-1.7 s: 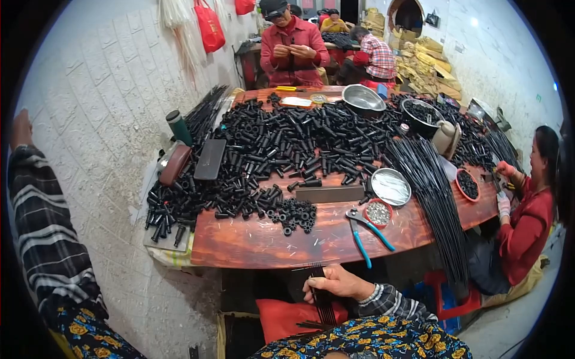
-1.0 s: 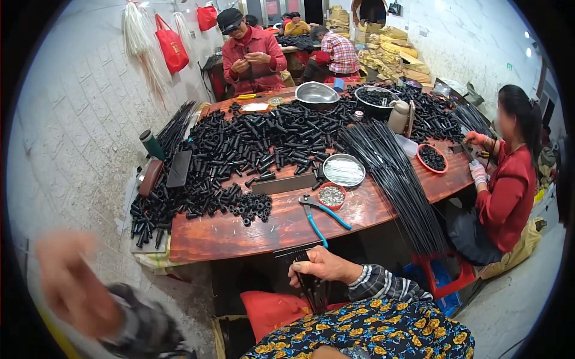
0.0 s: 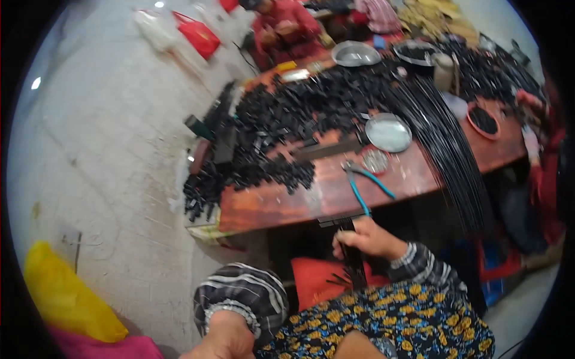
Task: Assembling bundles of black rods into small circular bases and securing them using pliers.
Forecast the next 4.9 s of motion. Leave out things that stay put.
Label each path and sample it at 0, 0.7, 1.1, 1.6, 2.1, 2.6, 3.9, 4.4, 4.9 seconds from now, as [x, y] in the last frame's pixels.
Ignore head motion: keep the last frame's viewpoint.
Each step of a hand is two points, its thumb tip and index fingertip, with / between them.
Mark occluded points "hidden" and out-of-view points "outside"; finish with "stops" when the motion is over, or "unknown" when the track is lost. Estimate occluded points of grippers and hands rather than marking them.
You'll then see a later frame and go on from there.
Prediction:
long black plastic flanged sleeve: [306, 143] [306, 143] [306, 143] [306, 143] [280, 169] [254, 195] hidden hidden hidden
left hand: outside [242, 316]/[247, 311] [274, 158]/[274, 155] [300, 142]/[298, 136] [320, 139]/[314, 133] [258, 181]/[258, 177] [261, 203]/[251, 180] [256, 195]/[253, 190] [229, 192]/[227, 186]
right hand: [341, 238]/[338, 247] [348, 233]/[345, 245] [350, 234]/[347, 244] [353, 230]/[350, 241] [354, 229]/[352, 241] [353, 233]/[350, 242] [348, 233]/[346, 242] [348, 234]/[346, 245] [340, 239]/[338, 247]

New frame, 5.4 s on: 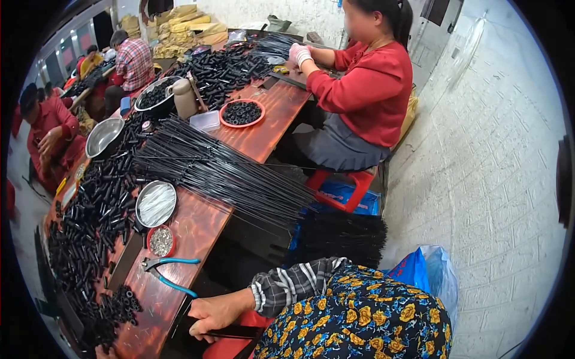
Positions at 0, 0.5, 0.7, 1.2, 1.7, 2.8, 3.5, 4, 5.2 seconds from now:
long black plastic flanged sleeve: hidden hidden [159, 337] [164, 331] [161, 330] [162, 329] [164, 335] [167, 338] [172, 342]
left hand: [109, 348]/[101, 346] [136, 330]/[121, 318] [156, 327]/[146, 315] [160, 321]/[153, 311] [160, 320]/[150, 308] [162, 319]/[154, 311] [167, 325]/[152, 309] [165, 321]/[160, 315] [168, 329]/[161, 320]
right hand: [195, 333]/[208, 340] [201, 322]/[208, 327] [194, 329]/[203, 335] [192, 328]/[199, 333] [191, 325]/[199, 331] [189, 324]/[200, 331] [186, 325]/[196, 331] [185, 329]/[191, 331] [186, 325]/[203, 320]

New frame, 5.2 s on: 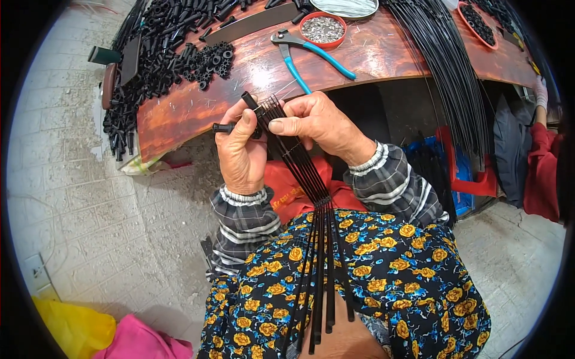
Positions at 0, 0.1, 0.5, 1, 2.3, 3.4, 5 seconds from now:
long black plastic flanged sleeve: [231, 129] [231, 128] [229, 131] [228, 133] [229, 133] [241, 137] [241, 79]
short black plastic notched hub: [252, 104] [253, 103] [253, 104] [253, 107] [256, 107] [265, 105] [257, 99]
left hand: [244, 112]/[244, 98] [245, 113]/[247, 98] [244, 111]/[245, 97] [240, 114]/[238, 90] [246, 116]/[237, 89] [257, 122]/[248, 91] [245, 76]/[253, 65]
right hand: [271, 125]/[295, 136] [272, 124]/[295, 135] [271, 127]/[297, 137] [272, 125]/[286, 134] [273, 129]/[290, 140] [275, 126]/[262, 109] [274, 123]/[266, 118]

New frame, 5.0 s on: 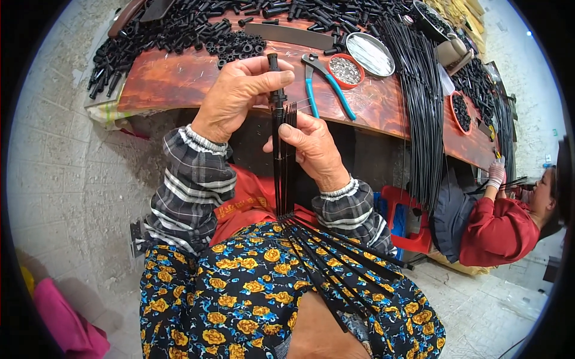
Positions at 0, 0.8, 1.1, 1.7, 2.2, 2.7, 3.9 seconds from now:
bundle of black rods threaded on wires: [284, 193] [285, 194] [287, 191] [286, 193] [287, 194] [288, 191] [296, 193]
left hand: [283, 75]/[289, 70] [279, 73]/[291, 68] [282, 72]/[297, 67] [284, 75]/[295, 67] [283, 82]/[296, 70] [278, 114]/[296, 78] [271, 118]/[286, 78]

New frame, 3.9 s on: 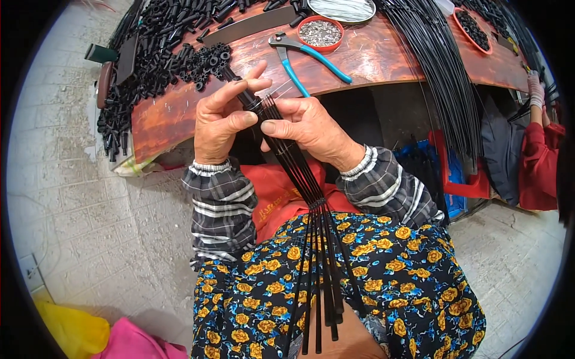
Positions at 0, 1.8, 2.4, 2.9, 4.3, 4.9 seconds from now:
bundle of black rods threaded on wires: [307, 186] [263, 159] [260, 152] stops
long black plastic flanged sleeve: [239, 87] [212, 96] [209, 90] stops
left hand: [253, 122]/[244, 80] [229, 114]/[222, 105] [222, 111]/[217, 101] [223, 107]/[217, 99] [215, 109]/[209, 102] [218, 107]/[213, 100]
right hand: [266, 125]/[252, 115] [245, 141]/[269, 140] [244, 126]/[273, 136] [243, 130]/[273, 136] [239, 125]/[254, 131] [241, 126]/[263, 134]

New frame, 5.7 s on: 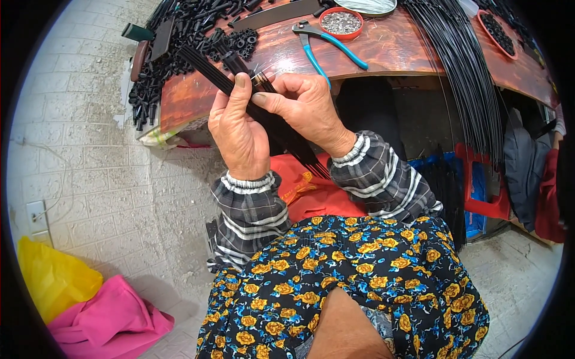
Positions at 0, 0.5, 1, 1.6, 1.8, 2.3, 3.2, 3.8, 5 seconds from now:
right hand: [257, 99]/[271, 103] [256, 96]/[274, 104] [259, 92]/[273, 106] [255, 95]/[262, 101] [252, 93]/[259, 97] [253, 90]/[254, 90] [256, 87]/[261, 99] [255, 88]/[258, 93] [257, 86]/[256, 89]

